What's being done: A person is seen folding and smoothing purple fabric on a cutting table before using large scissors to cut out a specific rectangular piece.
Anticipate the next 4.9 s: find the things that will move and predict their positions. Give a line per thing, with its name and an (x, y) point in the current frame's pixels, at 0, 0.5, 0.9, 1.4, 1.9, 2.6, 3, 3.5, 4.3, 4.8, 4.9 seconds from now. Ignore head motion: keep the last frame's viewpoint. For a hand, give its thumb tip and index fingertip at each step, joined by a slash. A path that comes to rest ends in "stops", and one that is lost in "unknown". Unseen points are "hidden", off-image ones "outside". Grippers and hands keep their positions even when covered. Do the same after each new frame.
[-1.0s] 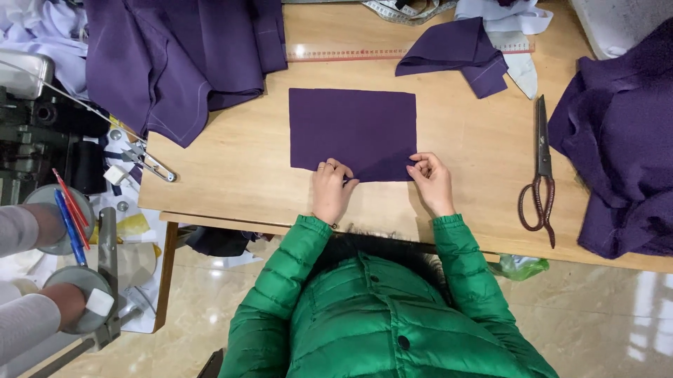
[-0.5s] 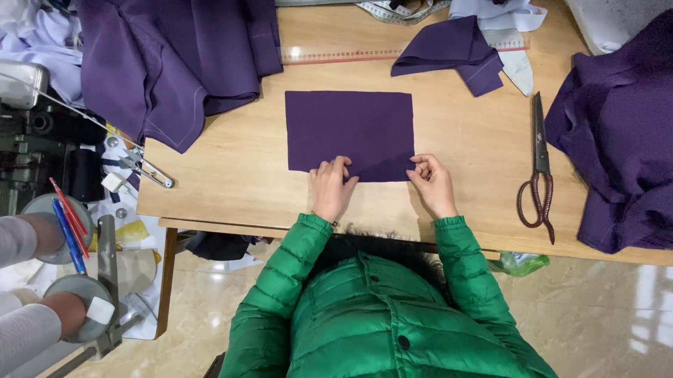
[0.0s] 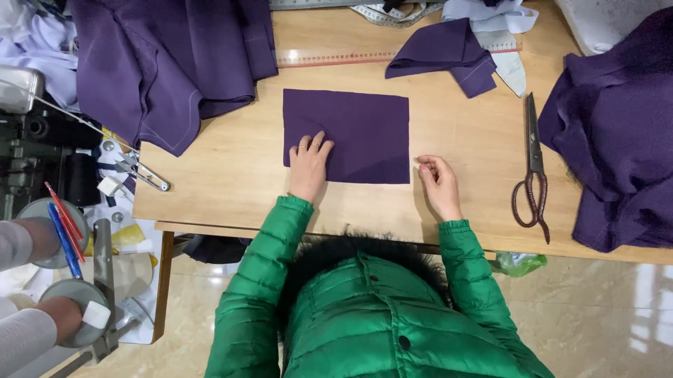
left hand: (318, 159)/(331, 146) (289, 149)/(277, 137) (293, 155)/(287, 157) (285, 153)/(294, 138) (297, 174)/(301, 174) (307, 184)/(315, 175) (320, 188)/(326, 180) (316, 185)/(320, 174) (296, 187)/(303, 171) (319, 192)/(323, 182) (320, 192)/(324, 181)
right hand: (423, 167)/(419, 158) (418, 163)/(416, 154) (413, 142)/(409, 130) (406, 165)/(397, 153) (404, 165)/(396, 152) (407, 169)/(396, 160) (392, 179)/(380, 171) (398, 181)/(387, 173) (400, 177)/(391, 168) (401, 184)/(391, 171) (388, 192)/(376, 179)

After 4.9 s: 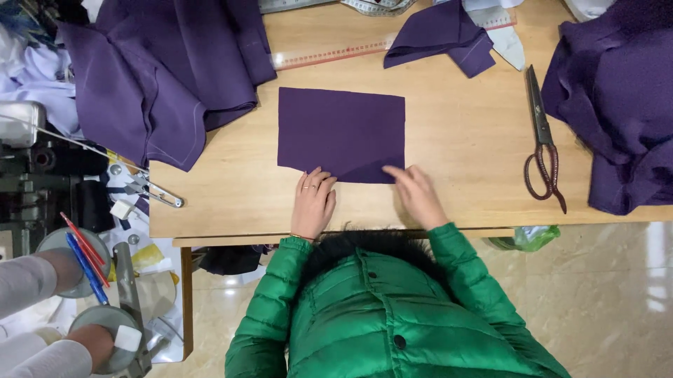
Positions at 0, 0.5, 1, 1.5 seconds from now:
right hand: (400, 182)/(387, 170) (399, 183)/(390, 172) (399, 183)/(393, 172) (459, 174)/(462, 160)

